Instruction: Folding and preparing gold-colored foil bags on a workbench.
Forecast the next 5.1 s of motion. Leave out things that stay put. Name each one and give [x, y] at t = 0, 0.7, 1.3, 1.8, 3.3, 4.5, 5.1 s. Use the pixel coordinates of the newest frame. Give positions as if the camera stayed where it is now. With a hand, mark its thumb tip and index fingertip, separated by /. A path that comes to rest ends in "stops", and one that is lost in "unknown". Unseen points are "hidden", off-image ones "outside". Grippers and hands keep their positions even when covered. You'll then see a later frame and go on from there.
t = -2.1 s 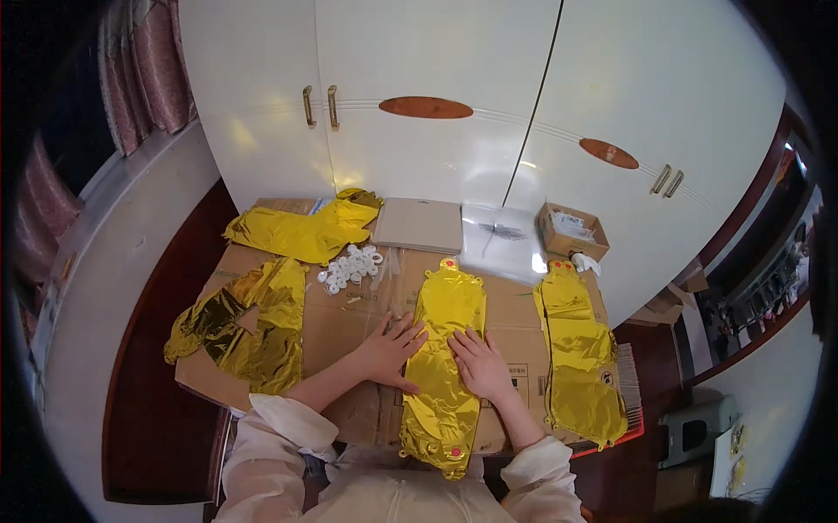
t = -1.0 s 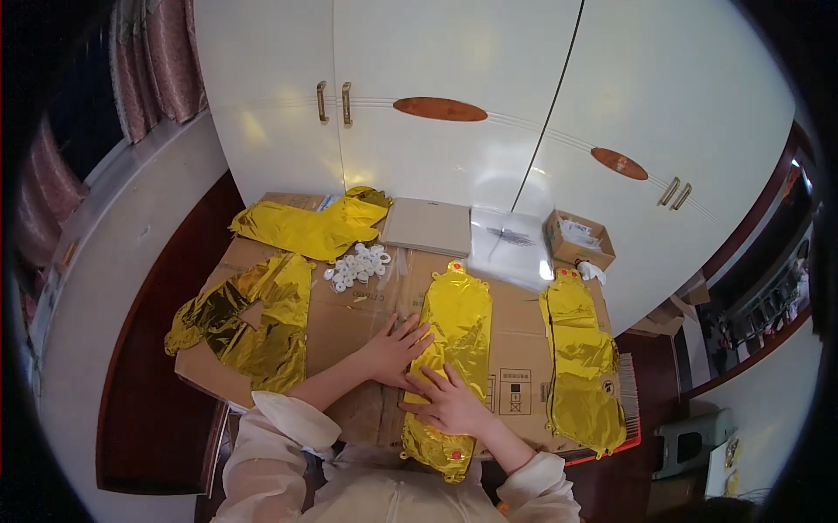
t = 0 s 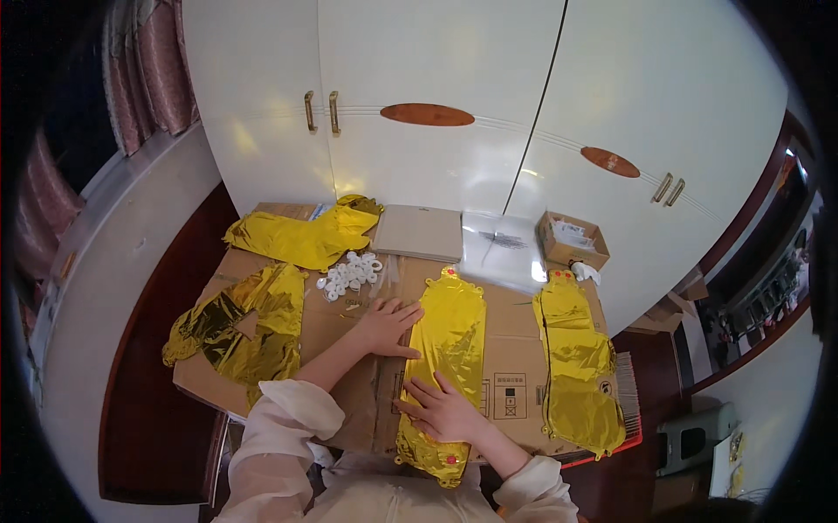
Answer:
left hand: [416, 359]/[419, 309] [419, 327]/[419, 295] [423, 375]/[428, 331] [419, 384]/[423, 341] [387, 241]/[373, 246] [450, 256]/[454, 254] [444, 258]/[457, 254]
right hand: [415, 422]/[397, 400] [422, 434]/[400, 420] [465, 390]/[461, 368] [460, 390]/[456, 369] [474, 368]/[477, 349] stops

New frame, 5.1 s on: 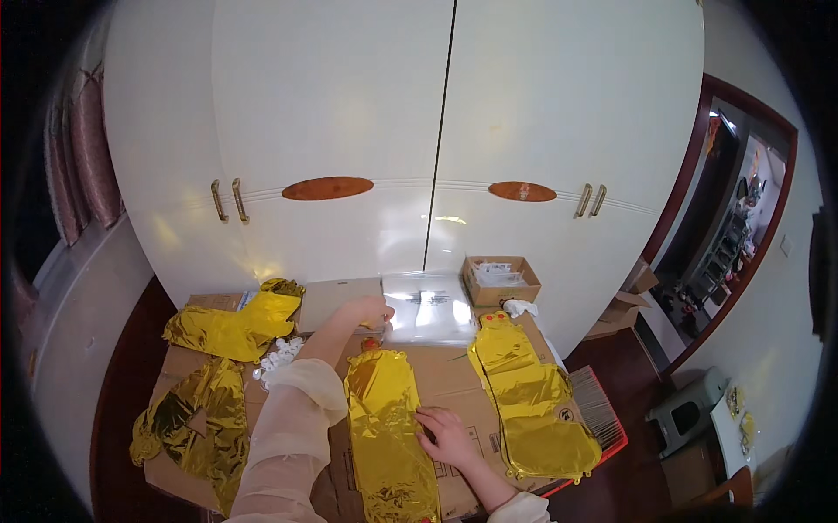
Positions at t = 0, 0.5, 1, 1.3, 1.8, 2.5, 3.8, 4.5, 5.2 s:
long gold foil balloon: [388, 434] [388, 434] [388, 434] [388, 434] [388, 434] [388, 434] [398, 473] [390, 413] [392, 409]
FALL printed card with gray back: [339, 301] [339, 304] [377, 416] [385, 421] [386, 424] [382, 426] [384, 426] [337, 420] [337, 420]
left hand: [374, 326]/[386, 320] [350, 310]/[351, 308] [389, 438]/[397, 420] [383, 439]/[390, 414] [375, 444]/[387, 423] [378, 446]/[389, 427] [379, 452]/[397, 433] [354, 432]/[363, 424] [366, 460]/[365, 446]
right hand: [420, 433]/[417, 415] [419, 432]/[416, 413] [431, 408]/[435, 385] [431, 421]/[438, 393] [435, 430]/[438, 410] [421, 446]/[410, 439] outside/[415, 522] [407, 390]/[414, 384] [406, 394]/[410, 380]

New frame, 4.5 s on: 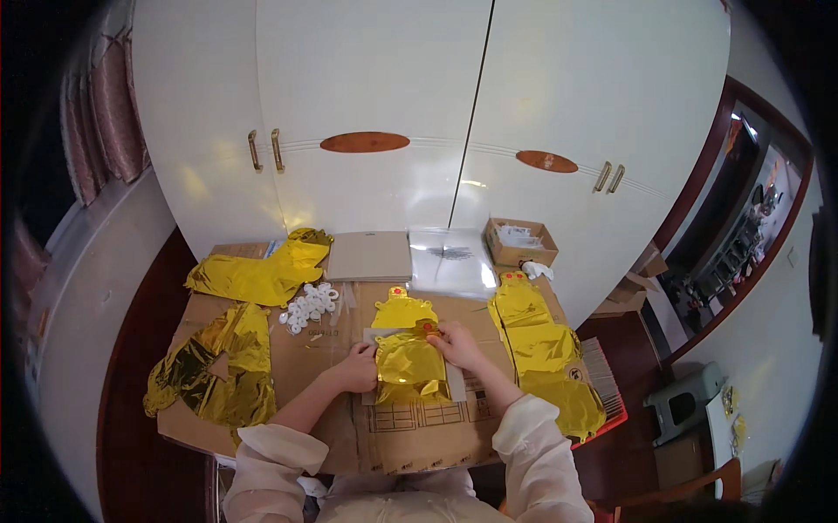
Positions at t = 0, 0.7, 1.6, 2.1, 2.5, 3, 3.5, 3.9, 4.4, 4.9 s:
left hand: [374, 379]/[382, 371] [385, 405]/[385, 391] [424, 432]/[436, 397] [425, 433]/[433, 392] [425, 433]/[429, 387] [426, 434]/[430, 389] [426, 433]/[428, 389] [427, 431]/[425, 386] [415, 422]/[405, 374] [405, 421]/[389, 370]
right hand: [428, 337]/[435, 333] [426, 343]/[430, 329] [423, 346]/[433, 316] [441, 405]/[440, 344] [437, 395]/[445, 341] [434, 352]/[447, 320] [430, 341]/[436, 322] [425, 376]/[422, 360] stops

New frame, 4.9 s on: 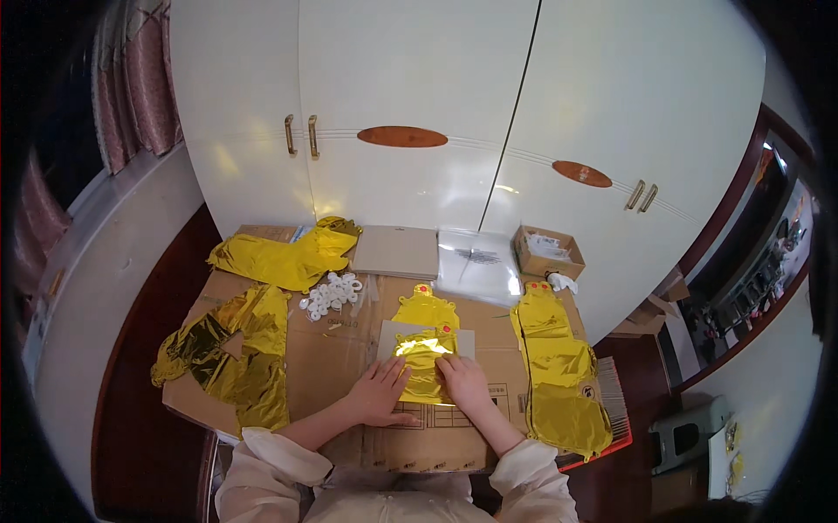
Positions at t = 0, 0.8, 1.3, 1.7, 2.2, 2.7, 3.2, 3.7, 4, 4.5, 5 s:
long gold foil balloon: [424, 353] [427, 352] [425, 352] [426, 351] [425, 352] [423, 353] [421, 383] [420, 384] [422, 385] [422, 381] [420, 367]
FALL printed card with gray back: [388, 344] [388, 344] [388, 344] [388, 344] [422, 360] [421, 365] [418, 401] [416, 400] [419, 400] [510, 293] [406, 440]
left hand: [414, 420]/[404, 368] [439, 451]/[439, 405] [439, 454]/[434, 409] [441, 452]/[441, 405] [440, 452]/[442, 403] [442, 453]/[441, 405] [441, 486]/[438, 439] [440, 481]/[441, 437] [440, 482]/[441, 436] [441, 482]/[443, 435] [443, 491]/[448, 451]
right hand: [443, 376]/[440, 363] [420, 414]/[423, 392] [424, 403]/[437, 374] [454, 396]/[466, 358] [455, 389]/[466, 357] [454, 375]/[457, 345] [457, 404]/[461, 374] [458, 378]/[462, 358] [455, 367]/[456, 362] [553, 302]/[554, 302] [457, 482]/[446, 474]

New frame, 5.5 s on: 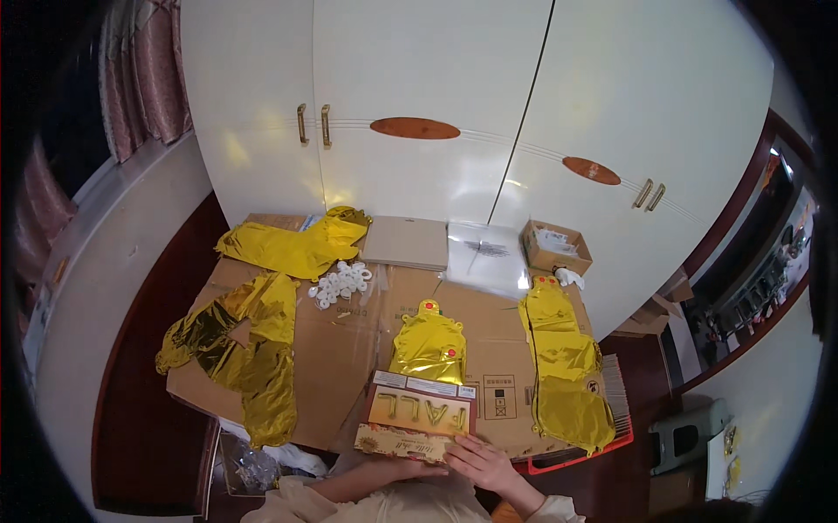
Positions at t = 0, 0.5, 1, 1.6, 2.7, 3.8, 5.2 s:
left hand: [446, 483]/[452, 444] [442, 482]/[449, 444] [437, 480]/[442, 444] [407, 452]/[401, 424] [411, 448]/[420, 422] stops
right hand: [458, 462]/[446, 455] [445, 457]/[445, 432] [414, 469]/[394, 419] [451, 475]/[443, 453] [446, 375]/[449, 361] [430, 352]/[431, 348] [441, 354]/[445, 349]

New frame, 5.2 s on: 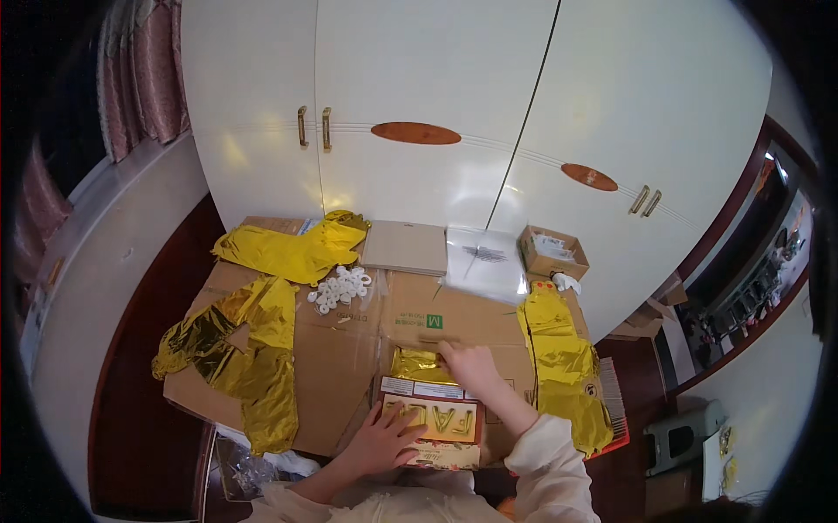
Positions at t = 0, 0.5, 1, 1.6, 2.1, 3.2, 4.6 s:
long gold foil balloon: [419, 366] [424, 397] [416, 379] [422, 357] [422, 386] [425, 391] [423, 399]
left hand: [416, 455]/[424, 428] [415, 455]/[421, 430] [415, 455]/[423, 428] [415, 445]/[424, 420] [415, 447]/[423, 420] [413, 444]/[414, 423] [422, 424]/[406, 373]
right hand: [441, 359]/[445, 354] [434, 423]/[434, 418] [440, 393]/[441, 387] [432, 352]/[437, 338] [429, 407]/[430, 403] [433, 422]/[430, 413] [432, 412]/[448, 377]

